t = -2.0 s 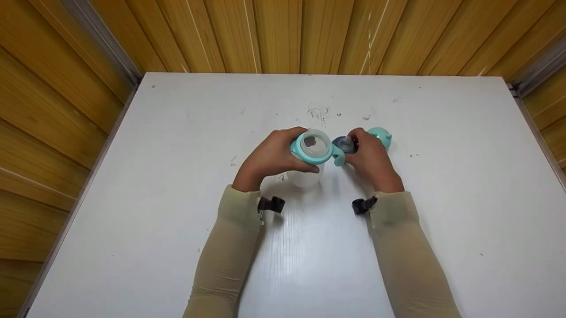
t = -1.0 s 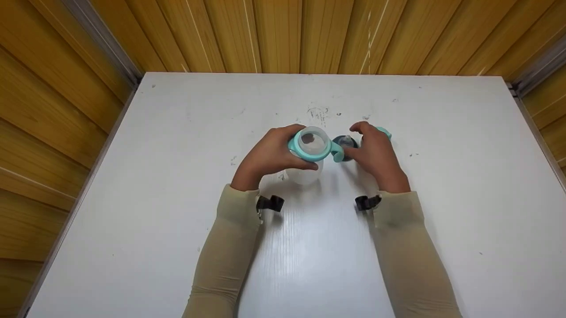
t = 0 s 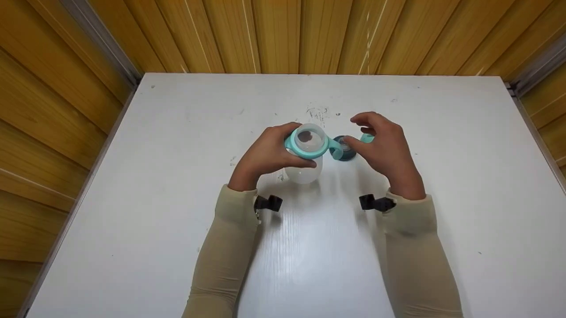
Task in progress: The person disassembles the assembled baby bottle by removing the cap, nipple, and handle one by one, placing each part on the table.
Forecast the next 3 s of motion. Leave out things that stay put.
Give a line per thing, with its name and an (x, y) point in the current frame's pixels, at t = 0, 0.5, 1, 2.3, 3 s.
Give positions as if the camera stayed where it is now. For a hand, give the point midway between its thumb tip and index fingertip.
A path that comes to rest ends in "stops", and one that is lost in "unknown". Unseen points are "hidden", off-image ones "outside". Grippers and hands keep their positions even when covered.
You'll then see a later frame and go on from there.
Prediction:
right hand: (353, 133) (350, 132) (344, 138) (335, 149) (336, 150)

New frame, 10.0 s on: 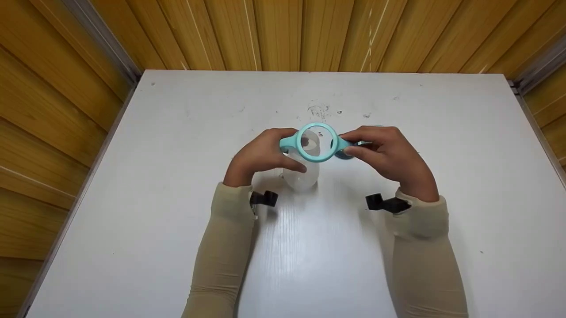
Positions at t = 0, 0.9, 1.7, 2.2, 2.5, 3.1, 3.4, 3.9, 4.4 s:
teal bottle handle ring: (317, 142) (336, 128) (349, 126) (354, 124) (356, 124) (360, 125) (363, 127) stops
right hand: (346, 150) (363, 144) (373, 148) (376, 148) (377, 148) (380, 149) (382, 151) stops

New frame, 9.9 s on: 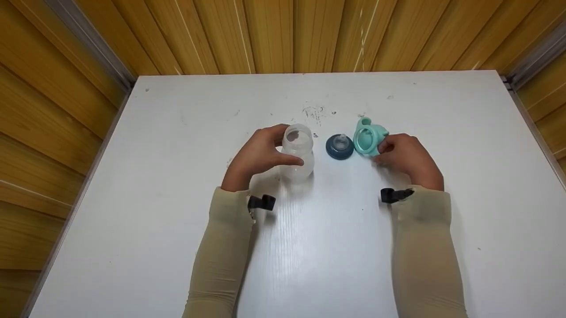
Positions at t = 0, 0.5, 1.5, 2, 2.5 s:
clear baby bottle body: (297, 153) (296, 147) (289, 142) stops
left hand: (308, 150) (307, 144) (298, 136) stops

